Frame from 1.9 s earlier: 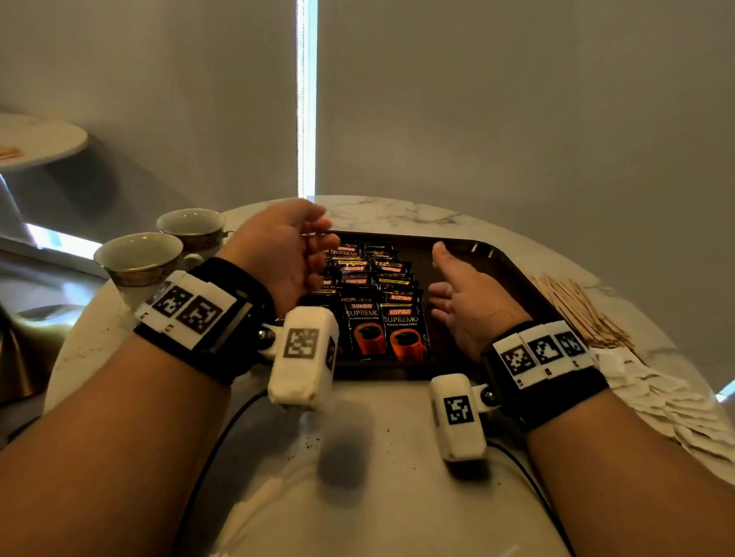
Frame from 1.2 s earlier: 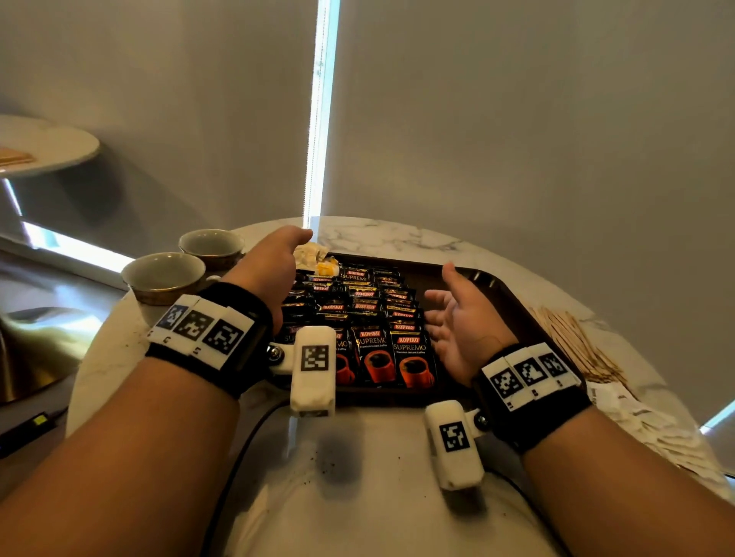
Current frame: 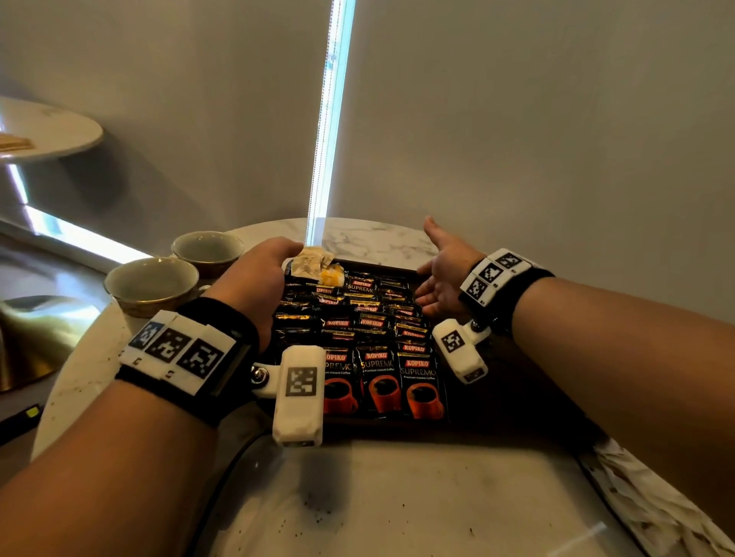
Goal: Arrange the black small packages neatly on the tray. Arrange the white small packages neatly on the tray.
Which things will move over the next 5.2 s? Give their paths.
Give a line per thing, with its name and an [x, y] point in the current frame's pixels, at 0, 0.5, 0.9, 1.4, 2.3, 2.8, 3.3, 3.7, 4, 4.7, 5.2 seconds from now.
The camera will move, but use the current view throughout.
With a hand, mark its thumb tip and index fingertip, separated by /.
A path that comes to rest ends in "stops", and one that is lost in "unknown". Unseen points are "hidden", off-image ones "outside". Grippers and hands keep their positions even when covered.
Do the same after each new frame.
bunch of white sugar packets: [655, 505] [655, 505] [655, 505] [655, 505] [655, 505] [655, 505] [655, 505] [626, 493] [614, 513] [577, 463] [549, 378]
left hand: [302, 248]/[312, 258] [306, 242]/[319, 264] [307, 242]/[319, 267] [308, 251]/[316, 276] [301, 248]/[320, 268] [459, 238]/[475, 248] [478, 301]/[497, 317] [495, 311]/[512, 335] [507, 327]/[521, 353] [553, 389]/[529, 425] [557, 331]/[616, 393]
right hand: [422, 218]/[419, 277] [409, 212]/[403, 267] [425, 220]/[419, 277] [435, 244]/[422, 296] [512, 256]/[479, 304] [645, 409]/[629, 399] outside/[609, 442] [631, 531]/[600, 456] outside/[588, 462] [598, 481]/[593, 465] [550, 400]/[546, 396]

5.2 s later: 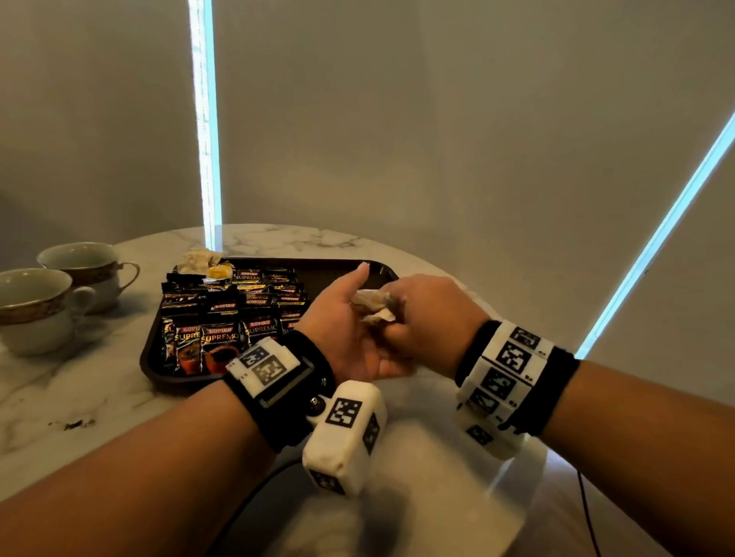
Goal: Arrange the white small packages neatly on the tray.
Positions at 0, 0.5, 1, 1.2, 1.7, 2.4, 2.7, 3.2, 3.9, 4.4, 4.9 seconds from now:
bunch of white sugar packets: [376, 306] [336, 300] [299, 296] [292, 293] [298, 304] [300, 303] [302, 301] [306, 304] [301, 307] [302, 306] [289, 286]
left hand: [371, 269]/[417, 306] [335, 281]/[365, 289] [295, 286]/[324, 284] [290, 280]/[318, 283] [298, 283]/[329, 292] [288, 281]/[331, 283] [294, 282]/[338, 287] [301, 286]/[344, 292] [305, 285]/[351, 306] [288, 265]/[331, 291] [288, 284]/[313, 260]
right hand: [378, 320]/[377, 319] [350, 276]/[341, 254] [310, 285]/[301, 268] [308, 290]/[301, 267] [286, 304]/[282, 277] [310, 306]/[301, 278] [296, 327]/[298, 283] [291, 320]/[297, 281] [297, 327]/[279, 273] [298, 342]/[278, 289] [346, 255]/[346, 235]

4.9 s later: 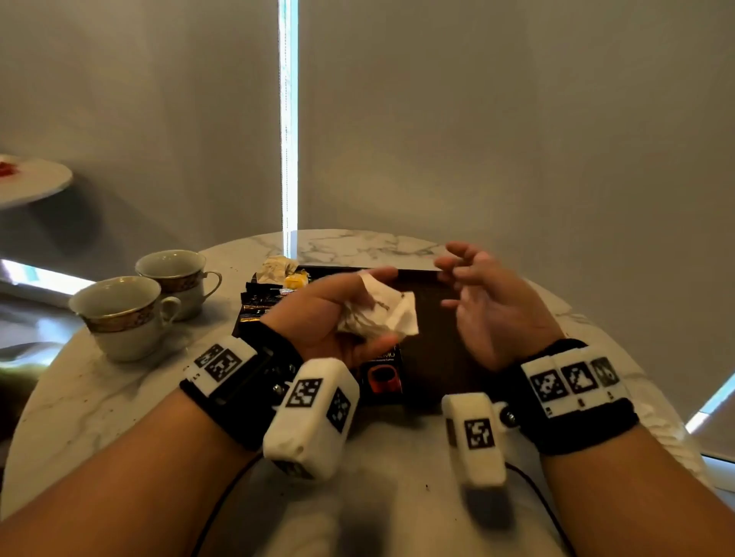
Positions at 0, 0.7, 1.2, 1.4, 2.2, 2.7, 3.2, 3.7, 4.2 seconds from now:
dark brown tray: [377, 333] [381, 359] [375, 375] stops
bunch of white sugar packets: [377, 310] [315, 256] [347, 239] [339, 255] [339, 266] [337, 279] [327, 270] [322, 264] [321, 266]
white sugar packet: hidden hidden hidden hidden [362, 239] [368, 250] [399, 222] [395, 302] [384, 306]
left hand: [373, 305]/[401, 276] [312, 239]/[323, 232] [345, 240]/[357, 220] [342, 254]/[349, 235] [341, 259]/[354, 236] [353, 245]/[361, 250] [334, 242]/[336, 245] [330, 241]/[331, 244] [327, 242]/[332, 247]
right hand: [442, 272]/[440, 247] [419, 362]/[403, 349] [441, 297]/[440, 282] [429, 220]/[413, 240] [367, 254]/[367, 240] [364, 252]/[365, 226] [400, 237]/[395, 226] [411, 306]/[400, 300] [404, 293]/[399, 301]

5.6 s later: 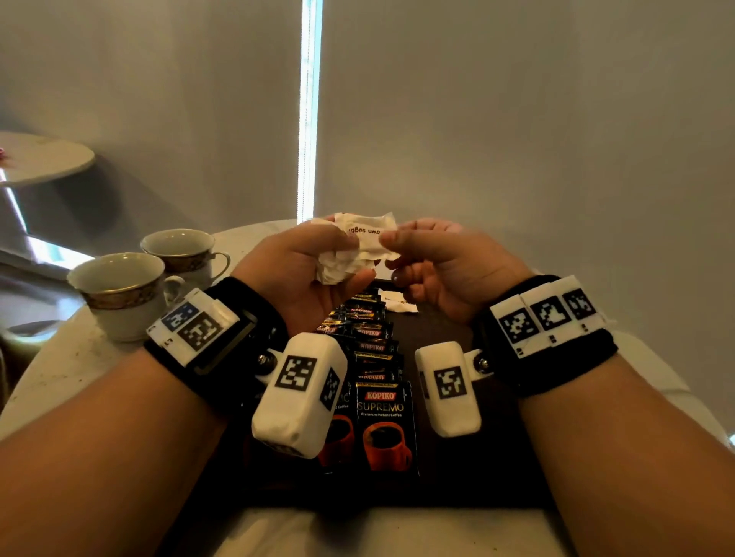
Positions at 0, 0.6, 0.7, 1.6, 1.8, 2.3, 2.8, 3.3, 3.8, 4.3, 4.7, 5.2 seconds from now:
bunch of white sugar packets: [342, 255] [342, 264] [344, 270] [335, 262] [336, 261] [334, 260] [333, 261] [334, 262] [334, 262] [334, 261] [334, 262] [350, 259]
white sugar packet: [370, 233] [401, 243] [387, 249] [444, 228] [448, 281] [439, 299] [435, 304] stops
left hand: [356, 244]/[369, 226] [362, 246]/[367, 237] [371, 228]/[377, 238] [352, 227]/[351, 235] [352, 228]/[350, 234] [353, 227]/[351, 235] [352, 227]/[350, 238] [353, 229]/[351, 236] [354, 229]/[351, 238] [343, 234]/[355, 236] [335, 244]/[357, 237] [356, 247]/[372, 239]
right hand: [377, 238]/[381, 244] [396, 234]/[390, 216] [385, 241]/[382, 219] [454, 240]/[442, 235] [457, 290]/[450, 288] [458, 304]/[448, 282] [457, 309]/[439, 299] [449, 298]/[438, 297] [447, 288]/[446, 297] [446, 281]/[449, 296] [445, 277]/[448, 294] [420, 225]/[416, 242]

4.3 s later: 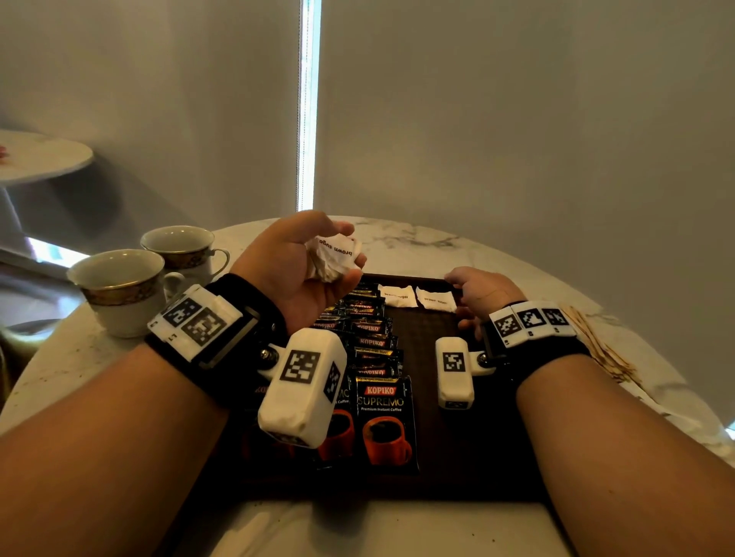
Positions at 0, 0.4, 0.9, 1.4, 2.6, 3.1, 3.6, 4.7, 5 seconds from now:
bunch of white sugar packets: [333, 256] [333, 257] [349, 255] [342, 266] [339, 261] [338, 262] [337, 262] [352, 257] [347, 266]
white sugar packet: hidden hidden [362, 237] [412, 238] [413, 289] [402, 296] [401, 298] [401, 304] [401, 304]
left hand: [342, 229]/[354, 232] [333, 240]/[356, 233] [354, 243]/[371, 234] [355, 235]/[361, 232] [354, 225]/[354, 235] [354, 228]/[353, 235] [353, 227]/[354, 238] [351, 249]/[367, 229] [359, 242]/[368, 231]
right hand: [445, 277]/[448, 292] [444, 273]/[447, 291] [419, 221]/[415, 238] [413, 227]/[408, 222] [429, 297]/[418, 297] [423, 304]/[410, 297] [422, 304]/[411, 298] [420, 234]/[413, 248] [384, 255]/[382, 256]

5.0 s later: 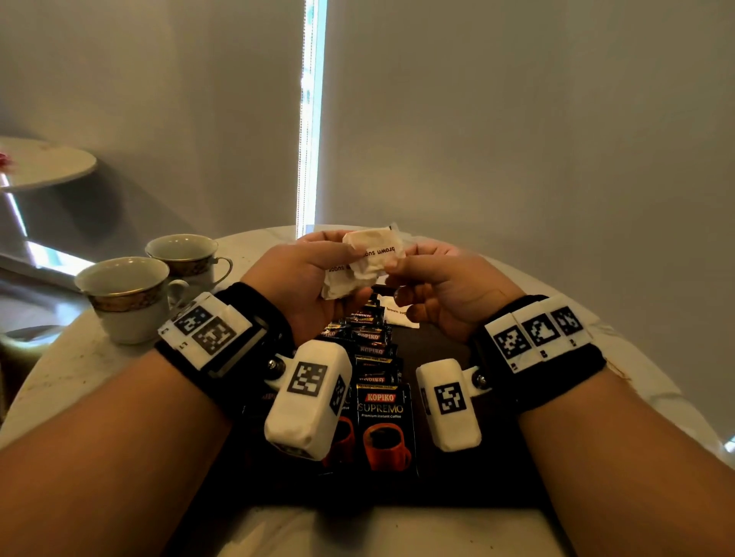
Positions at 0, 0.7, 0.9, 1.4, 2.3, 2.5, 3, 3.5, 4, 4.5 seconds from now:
white sugar packet: [377, 249] [398, 269] [396, 264] [398, 251] [436, 304] [434, 305] [436, 309] stops
left hand: [361, 252]/[369, 242] [382, 255]/[385, 251] [368, 264]/[377, 254] [362, 257]/[362, 245] [357, 254]/[358, 245] [358, 254]/[358, 244] [359, 253]/[357, 244] [356, 250]/[356, 246] [349, 252]/[360, 247] [360, 256]/[375, 244]
right hand: [384, 264]/[382, 265] [396, 252]/[381, 246] [397, 253]/[382, 243] [413, 259]/[410, 248] [458, 312]/[443, 305] [459, 314]/[444, 306] [456, 303]/[448, 308] [457, 295]/[450, 301] [459, 292]/[453, 297] [421, 240]/[414, 256]

